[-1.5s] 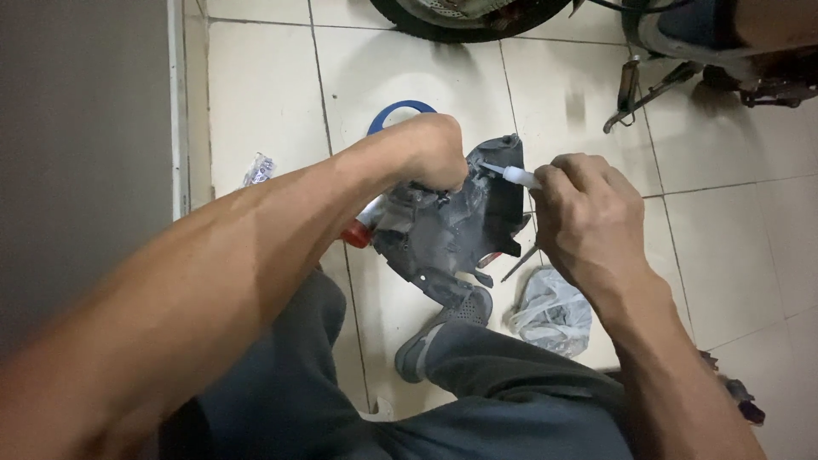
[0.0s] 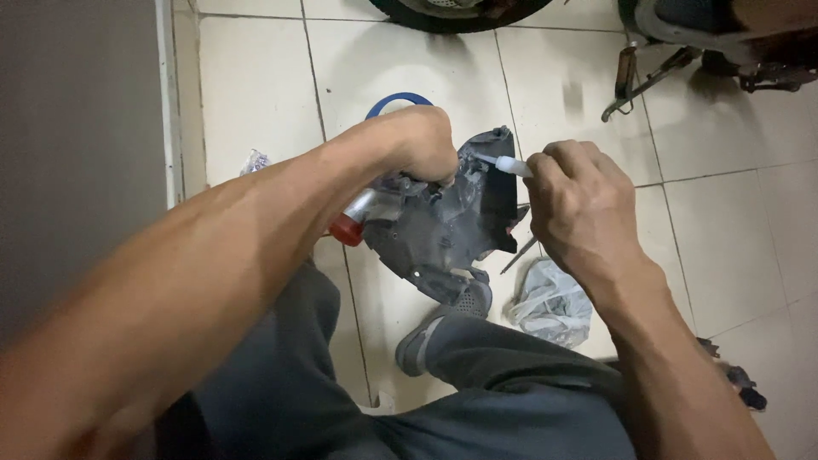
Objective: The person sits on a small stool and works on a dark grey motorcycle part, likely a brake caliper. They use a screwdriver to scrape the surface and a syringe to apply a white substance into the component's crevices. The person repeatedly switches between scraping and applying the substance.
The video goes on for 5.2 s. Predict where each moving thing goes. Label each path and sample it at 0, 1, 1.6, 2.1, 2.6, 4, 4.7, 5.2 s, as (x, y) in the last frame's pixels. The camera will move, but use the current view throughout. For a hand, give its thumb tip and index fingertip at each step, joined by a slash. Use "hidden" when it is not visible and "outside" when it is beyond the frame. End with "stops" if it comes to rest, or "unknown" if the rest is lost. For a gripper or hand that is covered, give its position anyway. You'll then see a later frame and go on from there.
dark grey plastic motorcycle cover: (441, 220) (439, 221) (433, 215) (433, 210) stops
small white glue bottle with nozzle: (514, 166) (516, 167) (533, 173) (533, 174) (528, 181) (506, 177) stops
left hand: (443, 168)/(428, 168) (440, 171)/(433, 174) (435, 174)/(430, 173) (432, 165)/(427, 165) (435, 158)/(433, 159) (435, 164)/(428, 158) (436, 166)/(418, 148) (439, 159)/(421, 140)
right hand: (530, 172)/(531, 171) (528, 164)/(531, 171) (542, 186)/(542, 177) (542, 185)/(543, 175) (537, 196)/(537, 183) (518, 191)/(516, 181) (521, 195)/(520, 180) (517, 191)/(513, 179)

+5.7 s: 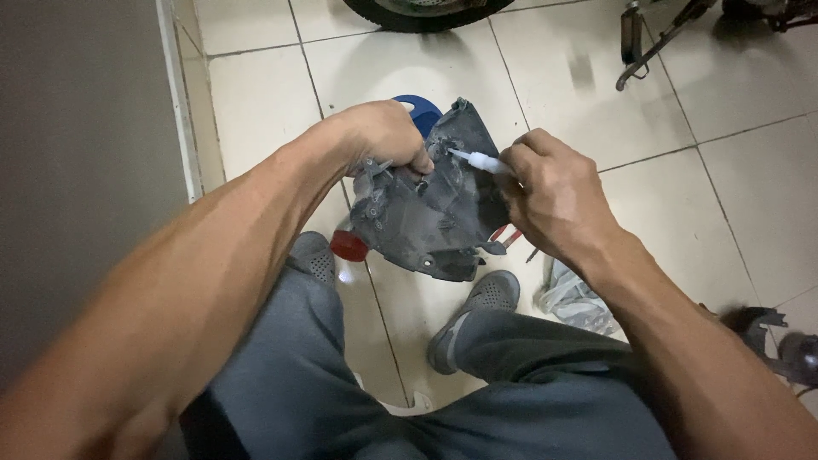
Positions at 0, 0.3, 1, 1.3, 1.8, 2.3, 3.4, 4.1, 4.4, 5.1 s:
dark grey plastic motorcycle cover: (428, 202) (429, 203) (397, 184) (354, 167) (330, 168) (330, 189) (326, 191) (305, 227) (369, 219) (394, 215)
small white glue bottle with nozzle: (489, 164) (490, 164) (601, 120) (540, 203) (502, 195) stops
small brown-handled screwdriver: hidden hidden (455, 220) (455, 220) (455, 220) (455, 220) (450, 223) (591, 315) (584, 313) (582, 313)
left hand: (426, 155)/(406, 137) (422, 152)/(406, 138) (400, 160)/(365, 144) (355, 142)/(348, 148) (334, 143)/(330, 149) (329, 160)/(325, 171) (328, 166)/(323, 176) (293, 202)/(292, 204) (372, 191)/(369, 193) (399, 188)/(396, 194)
right hand: (505, 177)/(501, 165) (505, 176)/(500, 166) (587, 137)/(599, 123) (524, 209)/(533, 200) (494, 198)/(498, 195) (492, 200)/(495, 193) (455, 220)/(453, 221) (587, 318)/(587, 326) (584, 312)/(581, 319) (582, 308)/(577, 321)

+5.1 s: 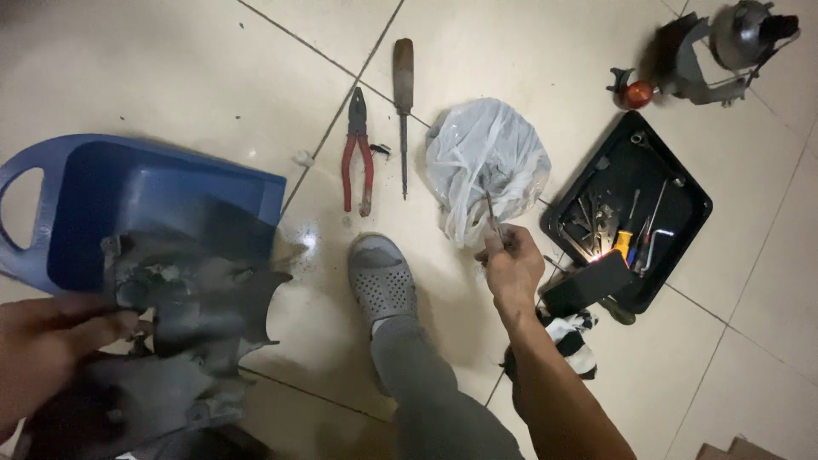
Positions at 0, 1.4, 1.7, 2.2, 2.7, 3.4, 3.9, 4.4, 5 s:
dark grey plastic motorcycle cover: (166, 345) outside outside outside outside outside outside outside outside
small brown-handled screwdriver: (492, 220) (202, 366) (144, 376) (119, 352) (87, 359) (61, 376) (57, 376) (42, 376) (74, 356)
left hand: (129, 314)/(143, 313) outside/(57, 456) outside/(25, 421) outside/(11, 415) outside/(9, 415) outside/(3, 413) outside/(6, 405) outside/(15, 401) outside/(6, 404)
right hand: (487, 223)/(492, 234) (243, 404)/(236, 370) (191, 393)/(167, 376) (175, 376)/(136, 369) (130, 368)/(104, 370) (96, 388)/(71, 389) (77, 390)/(51, 369) (53, 384)/(33, 362) (84, 378)/(79, 354)

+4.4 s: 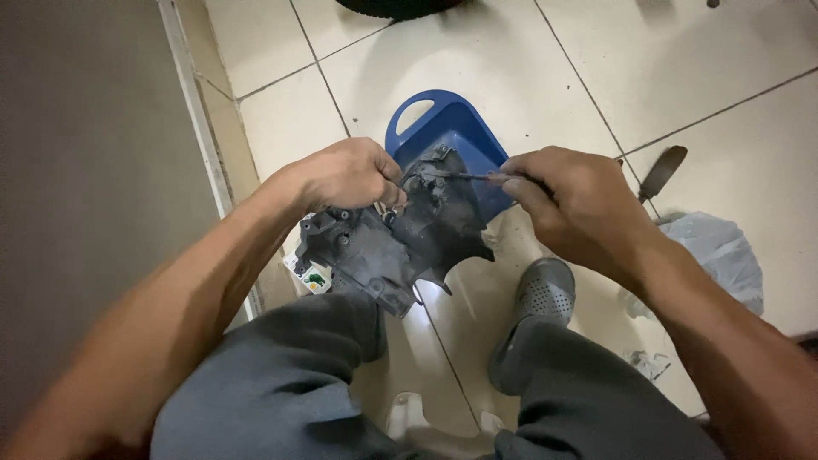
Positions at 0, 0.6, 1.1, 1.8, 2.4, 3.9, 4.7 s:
dark grey plastic motorcycle cover: (396, 233) (399, 230) (404, 226) (405, 218) (402, 219) (403, 213) (388, 205)
small brown-handled screwdriver: (488, 178) (494, 180) (494, 182) (490, 192) (478, 193) (464, 204) (569, 239)
left hand: (397, 199)/(416, 191) (396, 195)/(413, 189) (401, 192)/(415, 188) (404, 184)/(413, 179) (399, 187)/(409, 178) (397, 190)/(405, 189) (391, 184)/(395, 185)
right hand: (506, 180)/(498, 168) (505, 189)/(498, 180) (514, 191)/(501, 186) (510, 206)/(501, 195) (485, 220)/(482, 200) (474, 233)/(472, 207) (584, 258)/(577, 253)

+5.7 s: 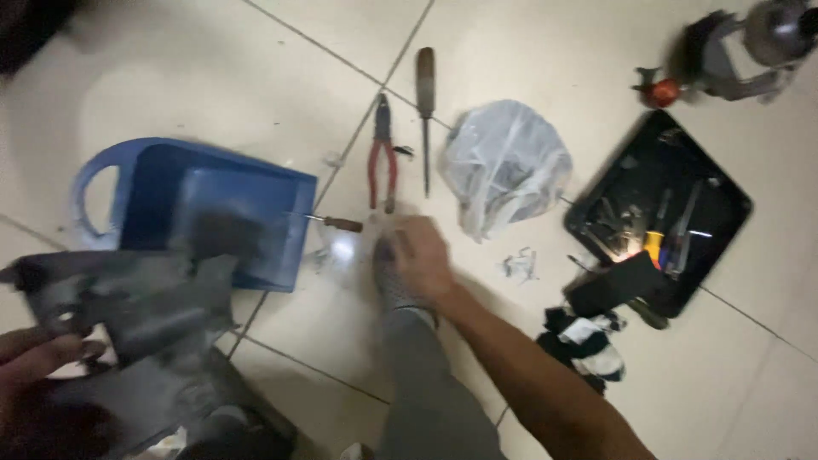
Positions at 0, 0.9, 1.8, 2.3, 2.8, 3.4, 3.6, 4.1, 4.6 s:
dark grey plastic motorcycle cover: (121, 351) (99, 372) outside (210, 456) (197, 452) outside outside (208, 448) (205, 450)
small white glue bottle with nozzle: (332, 160) (332, 159) (314, 344) (229, 360) (231, 331) (225, 309) (225, 303) (212, 317) (206, 317)
left hand: (80, 344)/(98, 340) (66, 347)/(84, 349) (46, 440)/(85, 445) (97, 421)/(130, 405) (97, 420)/(118, 405) (94, 425)/(113, 427) (98, 423)/(108, 436) (115, 407)/(120, 415) (115, 418)/(117, 411)
right hand: (393, 239)/(394, 226) (326, 161)/(335, 166) (318, 402)/(284, 332) (263, 365)/(214, 360) (249, 336)/(230, 324) (248, 313)/(231, 299) (249, 309)/(232, 295) (227, 318)/(225, 307) (226, 321)/(221, 307)

